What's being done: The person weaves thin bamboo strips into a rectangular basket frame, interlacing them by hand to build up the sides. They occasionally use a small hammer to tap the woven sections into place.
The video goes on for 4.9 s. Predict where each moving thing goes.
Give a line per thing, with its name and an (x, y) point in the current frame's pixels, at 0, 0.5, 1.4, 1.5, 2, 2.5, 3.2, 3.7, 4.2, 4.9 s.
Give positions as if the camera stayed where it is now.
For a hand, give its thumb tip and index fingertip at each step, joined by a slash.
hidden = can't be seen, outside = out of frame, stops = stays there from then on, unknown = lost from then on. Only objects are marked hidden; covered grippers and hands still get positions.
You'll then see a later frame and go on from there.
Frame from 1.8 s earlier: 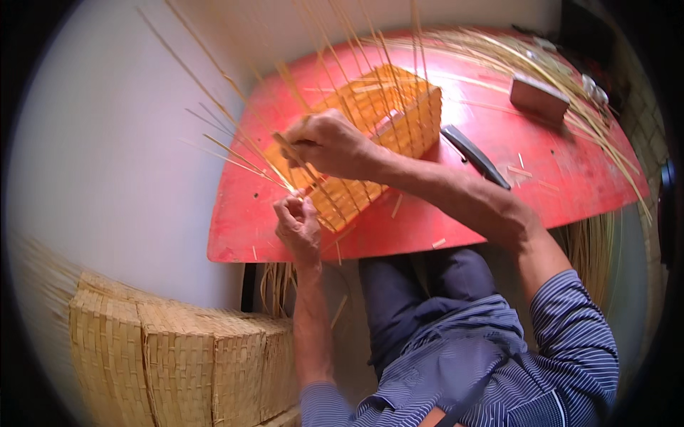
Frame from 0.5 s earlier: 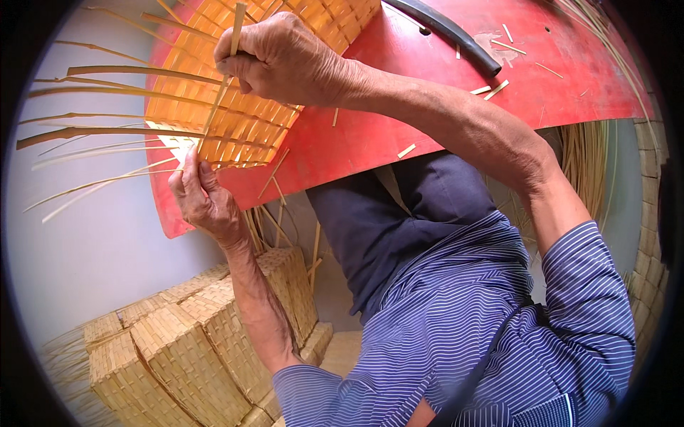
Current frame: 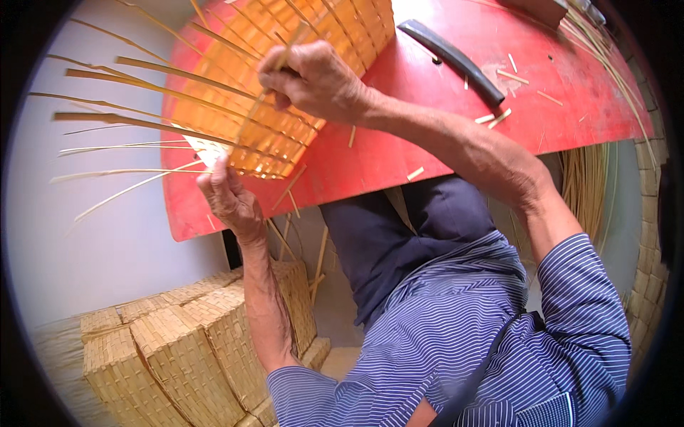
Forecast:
rectangular woven bamboo basket with upright strips: (278, 77) (285, 56) (282, 50) (282, 52) (275, 51) (276, 55) (287, 42) (292, 40) (291, 46) (292, 46)
left hand: (229, 167)/(225, 154) (253, 148)/(231, 119) (259, 121)/(253, 121) (260, 123)/(253, 120) (251, 117)/(244, 119) (242, 99)/(234, 108) (270, 112)/(255, 77) (292, 68)/(280, 78) (266, 63)/(251, 55) (277, 81)/(278, 65)
right hand: (264, 79)/(265, 79) (275, 85)/(277, 86) (267, 95)/(270, 87) (263, 98)/(267, 86) (251, 76)/(253, 79) (268, 36)/(261, 33) (308, 52)/(305, 49) (313, 15)/(304, 20) (290, 61)/(295, 65) (286, 58)/(284, 52)

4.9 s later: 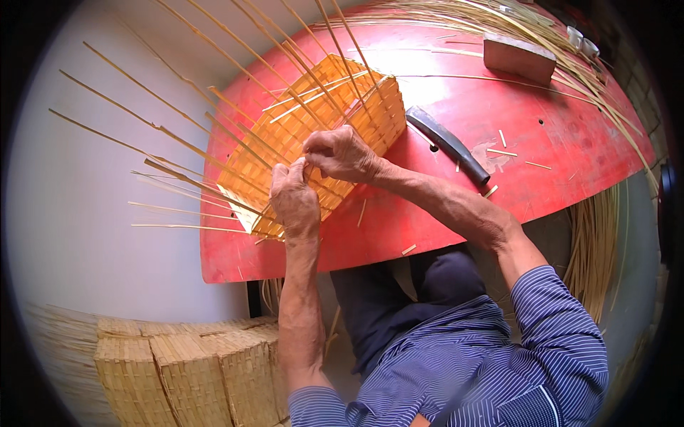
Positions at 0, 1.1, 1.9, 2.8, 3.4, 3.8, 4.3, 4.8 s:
left hand: (301, 172)/(302, 159) (303, 149)/(301, 163) (309, 141)/(301, 143) (282, 159)/(276, 152) (297, 150)/(298, 154) (288, 159)/(283, 153) (272, 144)/(262, 122) (282, 149)/(284, 140)
right hand: (307, 155)/(306, 150) (323, 156)/(331, 153) (328, 154)/(331, 151) (316, 180)/(328, 169) (317, 174)/(326, 166) (314, 159)/(314, 150) (307, 155)/(311, 146) (302, 147)/(309, 144)

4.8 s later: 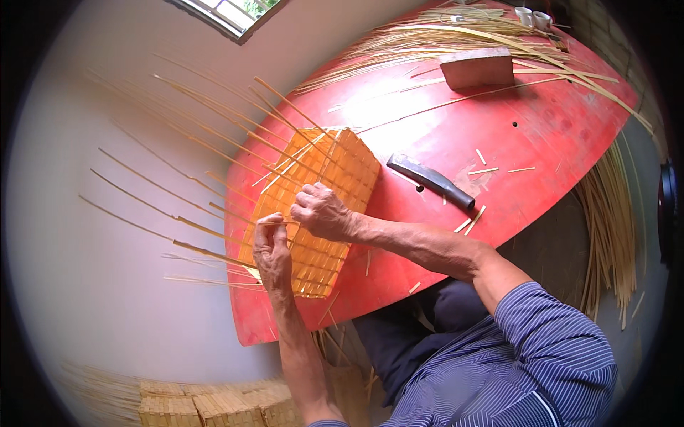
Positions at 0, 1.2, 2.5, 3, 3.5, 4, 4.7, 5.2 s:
rectangular woven bamboo basket with upright strips: (310, 209) (295, 221) (301, 218) (297, 225) (302, 212) (312, 204) (307, 205) (305, 206)
left hand: (281, 225)/(282, 217) (293, 245)/(284, 228) (300, 279)/(290, 265) (276, 281)/(277, 268) (288, 261)/(280, 252) (299, 237)/(301, 251) (298, 234)/(304, 250) (309, 232)/(295, 221)
right hand: (299, 218)/(304, 215) (333, 165)/(322, 163) (329, 164)/(322, 153) (313, 261)/(294, 252) (362, 165)/(357, 153) (344, 219)/(352, 206) (330, 202)/(338, 195) (359, 216)/(364, 194)

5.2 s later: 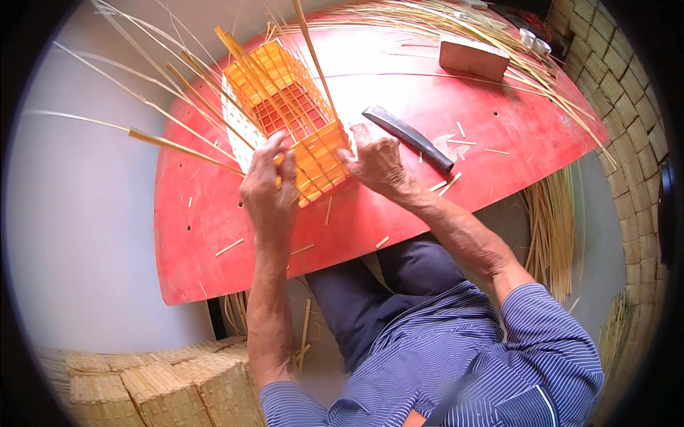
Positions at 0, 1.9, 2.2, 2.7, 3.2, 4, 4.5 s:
rectangular woven bamboo basket with upright strips: (286, 123) (292, 124) (291, 122) (297, 113) (303, 113) (308, 114) (322, 119)
left hand: (292, 150)/(277, 133) (268, 161)/(250, 156) (265, 171)/(254, 170) (258, 175)/(253, 161) (261, 181)/(265, 163) (302, 153)/(296, 146) (297, 154)/(285, 152)
right hand: (339, 151)/(351, 128) (227, 140)/(242, 135) (238, 131)/(238, 143) (282, 154)/(284, 147) (299, 145)/(303, 143) (313, 65)/(318, 54) (320, 57)/(322, 50)

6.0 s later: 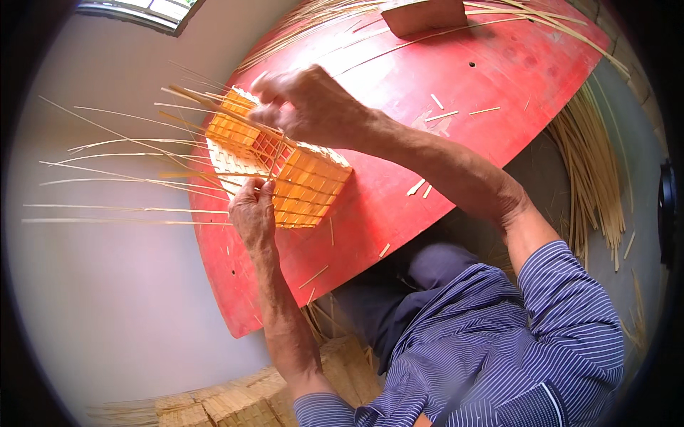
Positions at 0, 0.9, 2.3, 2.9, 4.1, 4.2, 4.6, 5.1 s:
rectangular woven bamboo basket with upright strips: (275, 162) (277, 161) (282, 152) (278, 156) (259, 173) (261, 171) (270, 162) (263, 182)
left hand: (269, 182)/(266, 187) (287, 156)/(272, 144) (271, 180)/(272, 176) (260, 182)/(261, 176) (229, 190)/(236, 193) (239, 189)/(247, 193) (261, 179)/(270, 189) (284, 171)/(289, 177)
right hand: (257, 111)/(263, 100) (298, 141)/(298, 138) (276, 172)/(273, 158) (272, 205)/(278, 204) (286, 184)/(275, 145) (290, 189)/(280, 151) (300, 187)/(296, 150) (313, 196)/(312, 174)

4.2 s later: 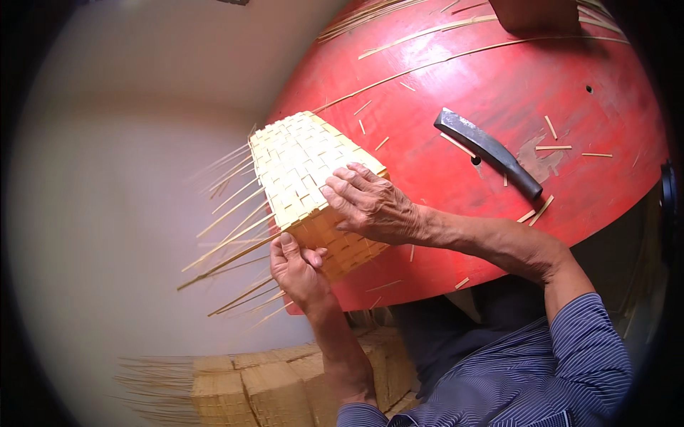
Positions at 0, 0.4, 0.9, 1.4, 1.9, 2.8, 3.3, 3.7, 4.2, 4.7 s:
rectangular woven bamboo basket with upright strips: (316, 195) (324, 188) (321, 204) (292, 238) (321, 213) (324, 211) (318, 213) (318, 213) (323, 217) (327, 219)
left hand: (282, 236)/(292, 236) (305, 225)/(318, 232) (341, 199)/(348, 204) (347, 259)/(329, 247) (312, 258)/(317, 240) (329, 251)/(318, 250) (305, 283)/(302, 281) (298, 279)/(287, 274) (312, 249)/(322, 247) (324, 259)/(307, 246)
right hand: (343, 228)/(327, 190) (358, 220)/(350, 182) (381, 216)/(381, 191) (393, 178)/(394, 160) (379, 151)/(373, 150) (390, 151)/(387, 161) (316, 215)/(310, 213) (287, 238)/(283, 217) (261, 249)/(267, 248) (255, 232)/(261, 237)

